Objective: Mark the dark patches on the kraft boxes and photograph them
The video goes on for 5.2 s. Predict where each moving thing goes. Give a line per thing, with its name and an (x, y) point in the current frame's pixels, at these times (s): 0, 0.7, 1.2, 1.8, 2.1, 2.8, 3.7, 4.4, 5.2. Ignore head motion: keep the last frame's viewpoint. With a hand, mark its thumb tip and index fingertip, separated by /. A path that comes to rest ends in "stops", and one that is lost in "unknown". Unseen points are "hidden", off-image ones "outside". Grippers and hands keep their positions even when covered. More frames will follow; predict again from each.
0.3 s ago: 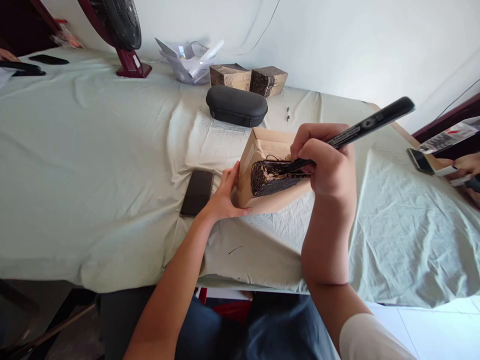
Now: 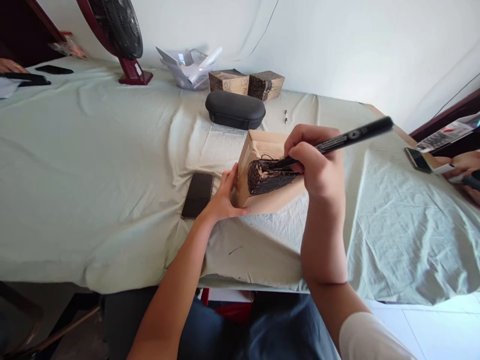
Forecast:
kraft cardboard box with a black-marked corner: (270, 174) (249, 160) (255, 162) (256, 164) (253, 163) (251, 165) (260, 179) stops
black marker pen: (334, 144) (304, 192) (298, 194) (295, 196) (297, 194) (300, 194) (305, 197) stops
black smartphone: (198, 195) (198, 195) (198, 195) (198, 195) (198, 195) (198, 195) (203, 190) (189, 195) (214, 210)
black marker cap: hidden (280, 191) (280, 191) (280, 185) (281, 181) (278, 189) (293, 195) stops
left hand: (251, 213)/(236, 163) (241, 188)/(216, 157) (243, 190)/(221, 157) (242, 190)/(223, 157) (241, 189)/(222, 159) (238, 190)/(221, 160) (216, 191)/(200, 179) (204, 193)/(168, 159) (240, 216)/(168, 169)
right hand: (286, 138)/(293, 157) (303, 201)/(304, 189) (300, 200)/(291, 194) (273, 189)/(268, 187) (279, 185)/(275, 179) (274, 187)/(272, 186) (274, 201)/(272, 172) (271, 202)/(274, 169) (269, 205)/(275, 169)

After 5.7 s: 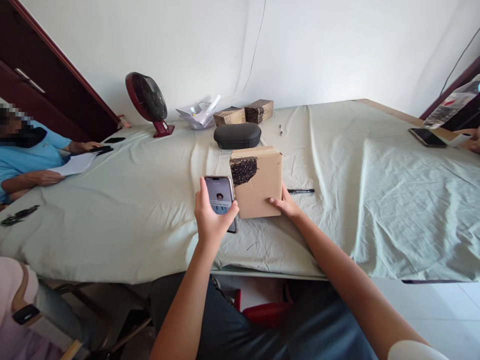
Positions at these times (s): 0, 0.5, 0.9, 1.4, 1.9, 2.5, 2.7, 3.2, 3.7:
kraft cardboard box with a black-marked corner: (257, 183) (256, 183) (256, 183) (256, 184) (256, 183) (261, 180) (268, 176) stops
black smartphone: (221, 199) (226, 213) (225, 210) (221, 209) (220, 209) (219, 204) stops
left hand: (232, 202)/(203, 177) (234, 212)/(222, 204) (231, 209)/(224, 204) (225, 203)/(218, 201) (223, 218)/(215, 211) (250, 212)/(245, 188) (256, 208)/(244, 174) (258, 214)/(243, 174) (258, 214)/(244, 177)
right hand: (270, 200)/(271, 173) (270, 200)/(272, 173) (269, 200)/(272, 171) (269, 199)/(273, 170) (269, 198)/(272, 170) (275, 191)/(275, 170) (282, 186)/(277, 172) stops

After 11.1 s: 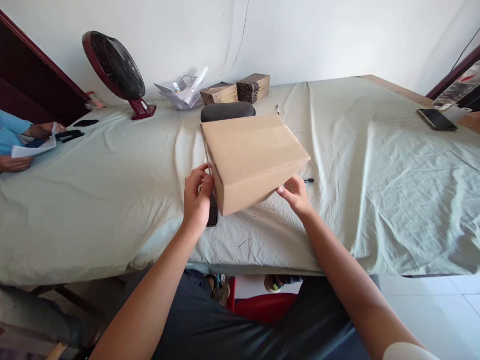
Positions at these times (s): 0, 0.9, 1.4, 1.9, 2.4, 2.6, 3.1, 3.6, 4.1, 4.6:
kraft cardboard box with a black-marked corner: (252, 162) (271, 187) (272, 188) (259, 162) (257, 158) (244, 173) (243, 183) (238, 189) (242, 191) (238, 191)
black marker pen: (308, 181) (308, 181) (308, 181) (308, 181) (308, 181) (308, 181) (308, 181) (308, 181) (299, 182) (291, 182)
left hand: (211, 174)/(214, 180) (222, 181)/(227, 167) (231, 201)/(230, 164) (211, 176)/(223, 182) (212, 178)/(221, 186) (221, 206)/(208, 160) (236, 204)/(216, 173) (232, 202)/(215, 175) (238, 212)/(212, 163) (231, 204)/(214, 165)

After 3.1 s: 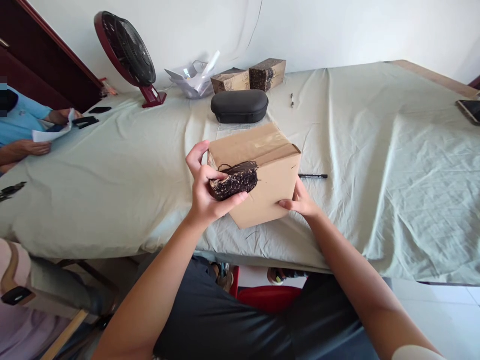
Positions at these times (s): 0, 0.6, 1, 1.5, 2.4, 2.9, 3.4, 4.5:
kraft cardboard box with a black-marked corner: (253, 175) (249, 181) (253, 182) (249, 183) (245, 168) (242, 176) hidden (241, 173)
black marker pen: (314, 176) (314, 176) (309, 176) (305, 176) (185, 270) (334, 199) (310, 178) (299, 170)
black marker cap: (302, 176) (302, 176) (293, 174) (292, 171) stops
left hand: (247, 196)/(227, 163) (242, 194)/(226, 165) (248, 204)/(224, 153) (242, 196)/(225, 155) (249, 191)/(214, 148) (242, 188)/(204, 141) unknown
right hand: (278, 203)/(275, 160) (289, 174)/(282, 163) (292, 177)/(287, 176) (303, 180)/(304, 157) (226, 202)/(223, 214) (315, 186)/(318, 177) (312, 179)/(306, 174) (295, 172)/(290, 169)

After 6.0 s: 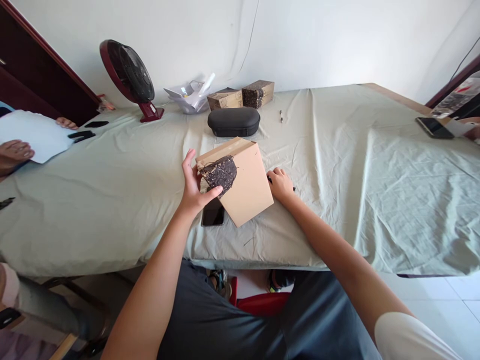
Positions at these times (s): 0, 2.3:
kraft cardboard box with a black-marked corner: (239, 180) (255, 166)
black marker pen: (285, 185) (304, 189)
black smartphone: (213, 212) (199, 189)
black marker cap: (270, 179) (291, 183)
left hand: (223, 192)/(195, 152) (212, 181)/(202, 178)
right hand: (266, 179)/(266, 178) (262, 187)/(276, 155)

